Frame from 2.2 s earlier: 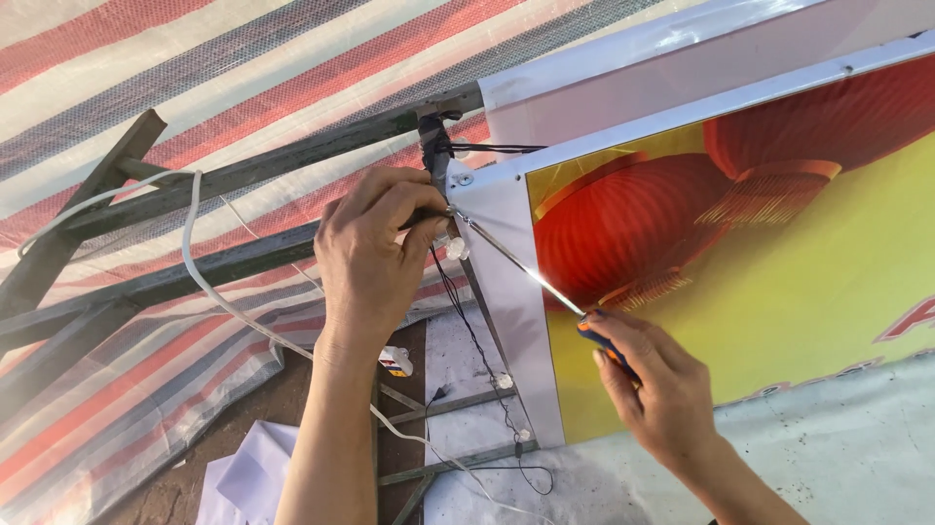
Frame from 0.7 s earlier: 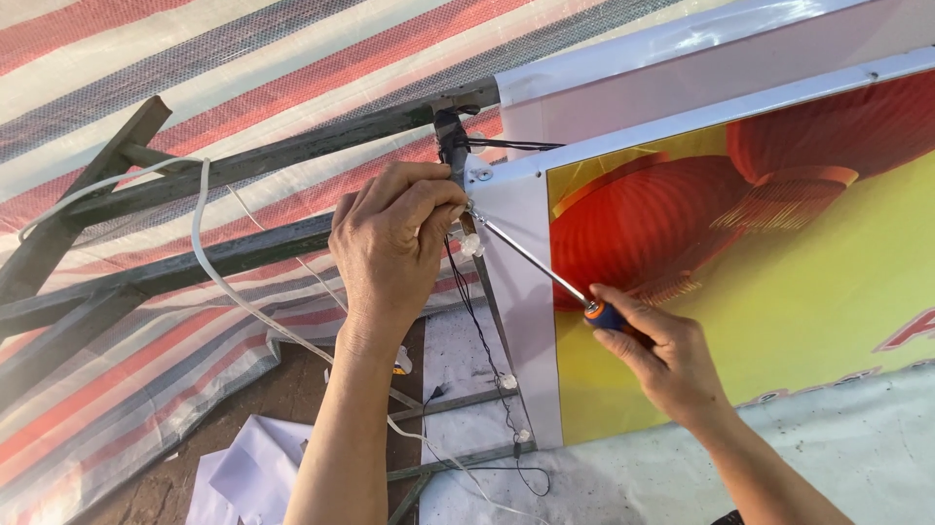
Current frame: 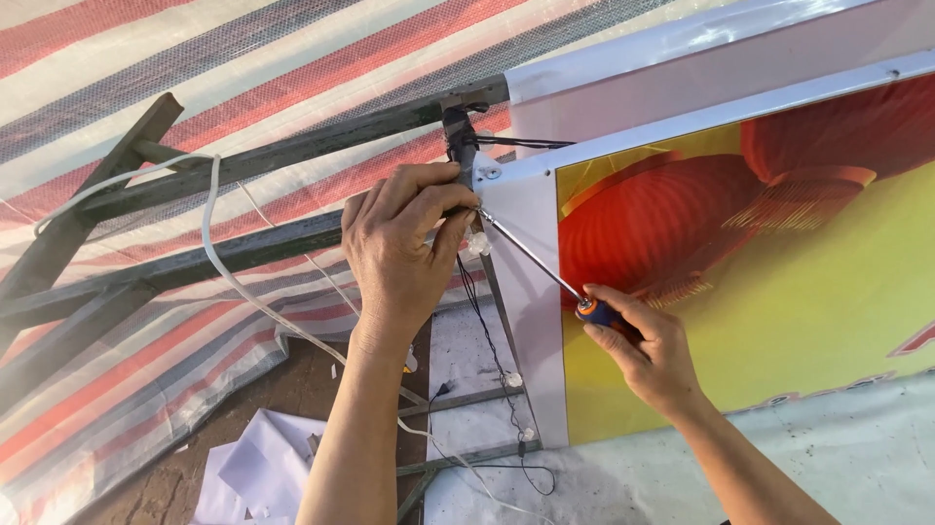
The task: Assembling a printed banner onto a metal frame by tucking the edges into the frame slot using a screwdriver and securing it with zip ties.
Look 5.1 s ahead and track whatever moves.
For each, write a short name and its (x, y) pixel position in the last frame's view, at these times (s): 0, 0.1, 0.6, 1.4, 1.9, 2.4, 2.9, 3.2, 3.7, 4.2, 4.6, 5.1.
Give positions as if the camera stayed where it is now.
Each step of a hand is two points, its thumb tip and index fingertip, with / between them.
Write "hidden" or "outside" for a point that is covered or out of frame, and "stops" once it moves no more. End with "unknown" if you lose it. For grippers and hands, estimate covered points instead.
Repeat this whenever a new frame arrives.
blue and orange screwdriver: (584, 303) (583, 309) (606, 302) (619, 307) (629, 282) (640, 343) (676, 396) (697, 403) (702, 412) (696, 419) (691, 422) (685, 426)
left hand: (475, 201)/(472, 201) (475, 202)/(473, 203) (475, 201)/(472, 202) (458, 191)/(462, 188) (470, 211)/(468, 207) (472, 211)/(467, 204) (481, 199)/(481, 198) (482, 186)/(465, 195) (478, 187)/(482, 200) (478, 189)/(471, 201) (463, 181)/(471, 201) (471, 182)/(469, 192)
right hand: (588, 331)/(586, 298) (586, 336)/(581, 302) (615, 330)/(601, 295) (629, 343)/(621, 300) (638, 299)/(638, 265) (656, 386)/(646, 340) (691, 433)/(676, 396) (711, 440)/(697, 403) (717, 445)/(701, 413) (714, 450)/(698, 422) (709, 454)/(692, 424) (703, 459)/(686, 431)

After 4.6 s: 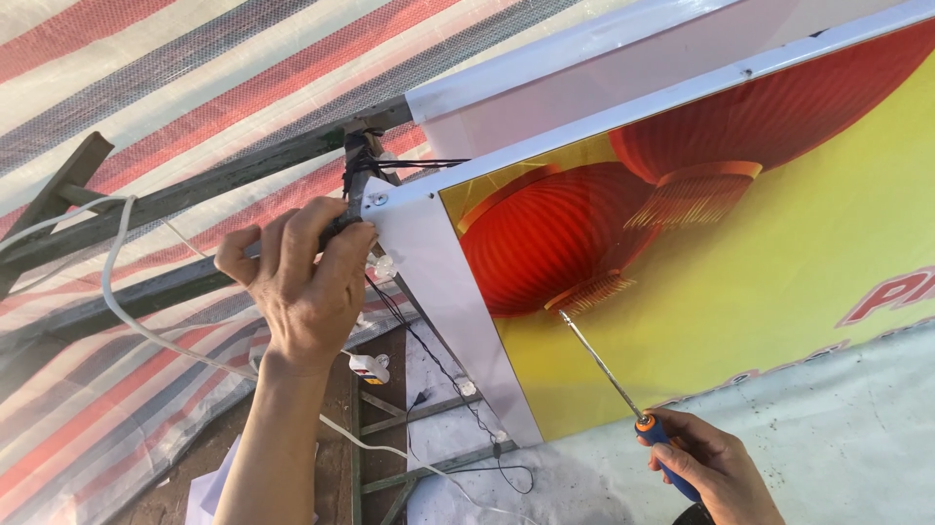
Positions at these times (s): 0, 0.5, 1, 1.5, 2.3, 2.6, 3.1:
blue and orange screwdriver: (643, 420) (638, 424) (637, 426) (630, 433) (537, 427) (510, 449) (501, 413)
left hand: (360, 211)/(367, 231) (362, 213)/(358, 224) (349, 211)/(361, 233) (353, 209)/(356, 227) (452, 434)/(369, 350) (453, 430)/(450, 364) (427, 435)/(441, 361)
right hand: (660, 451)/(645, 421) (656, 456)/(641, 428) (654, 459)/(639, 431) (651, 465)/(633, 436) (571, 478)/(556, 426) outside/(568, 454) (567, 502)/(569, 449)

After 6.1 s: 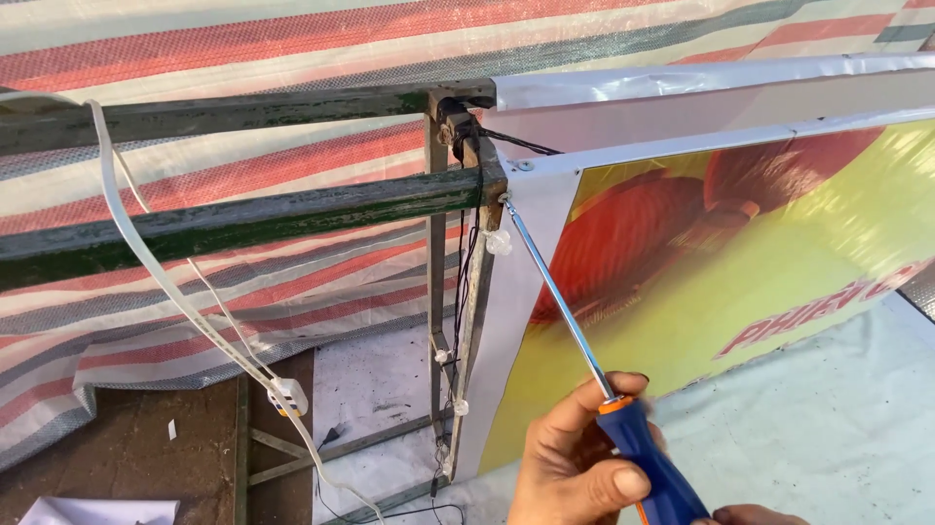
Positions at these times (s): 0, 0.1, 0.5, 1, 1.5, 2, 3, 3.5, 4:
blue and orange screwdriver: (614, 401) (616, 404) (589, 394) (614, 453) (555, 452) (553, 443) (555, 419) (581, 402) (579, 395)
left hand: (638, 478)/(636, 384) (646, 475)/(639, 381) (614, 441)/(615, 368) (665, 485)/(640, 421) (600, 480)/(575, 417) (599, 464)/(575, 407) (598, 437)/(578, 385) (619, 426)/(606, 374) (616, 418)/(606, 368)

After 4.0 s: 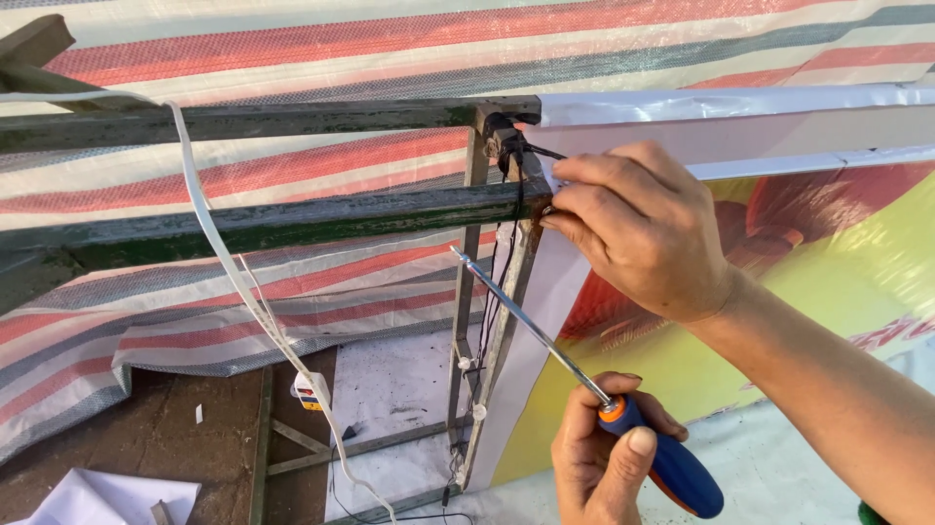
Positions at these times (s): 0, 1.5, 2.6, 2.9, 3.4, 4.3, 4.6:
blue and orange screwdriver: (611, 407) (612, 403) (695, 418) (746, 399) (739, 384) (712, 394) (670, 393)
small silver screw: hidden (552, 210) (568, 213) (568, 213) (568, 213) (574, 212) (555, 212)
left hand: (649, 432)/(639, 382) (651, 431)/(638, 382) (683, 379)/(653, 312) (646, 292)/(635, 256) (629, 268)/(621, 246) (787, 463)/(719, 343) (779, 466)/(694, 343)
right hand: (548, 209)/(560, 204) (538, 218)/(565, 211) (723, 505)/(748, 453) (774, 493)/(798, 447) (781, 488)/(802, 440) outside outside

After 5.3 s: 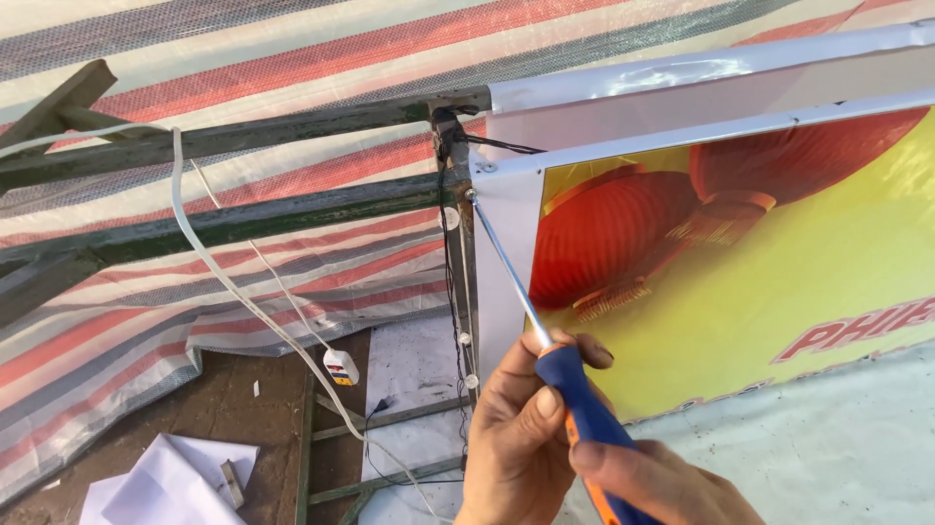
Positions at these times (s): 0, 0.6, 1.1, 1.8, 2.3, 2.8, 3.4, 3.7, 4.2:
left hand: (565, 396)/(569, 341) (562, 395)/(593, 307) (563, 408)/(588, 318) (569, 402)/(595, 312) (554, 399)/(577, 332) (566, 408)/(575, 341) (557, 418)/(583, 321) (561, 403)/(591, 326) (562, 408)/(586, 329)
right hand: (609, 521)/(588, 473) outside/(618, 474) outside/(642, 482) outside/(645, 487) (666, 497)/(643, 476) outside/(637, 497) outside/(643, 509) outside/(650, 500) outside/(651, 481)

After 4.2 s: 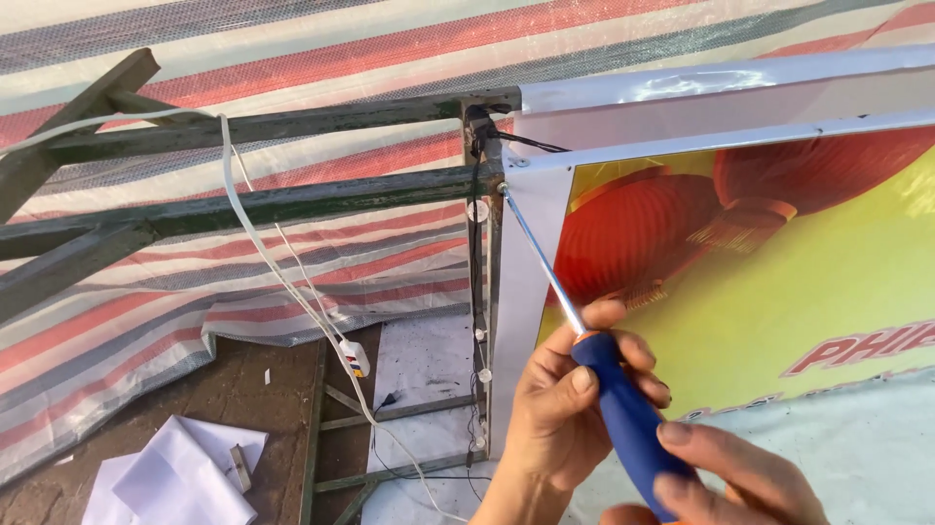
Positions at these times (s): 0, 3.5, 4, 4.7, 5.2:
blue and orange screwdriver: (584, 334) (559, 336) (552, 346) (481, 321) (436, 336)
small silver screw: (503, 188) (479, 181) (494, 180) (494, 180) (486, 184)
left hand: (592, 379)/(613, 310) (559, 420)/(617, 394) (548, 395)/(586, 344) (507, 350)/(500, 287) (463, 353)/(446, 298)

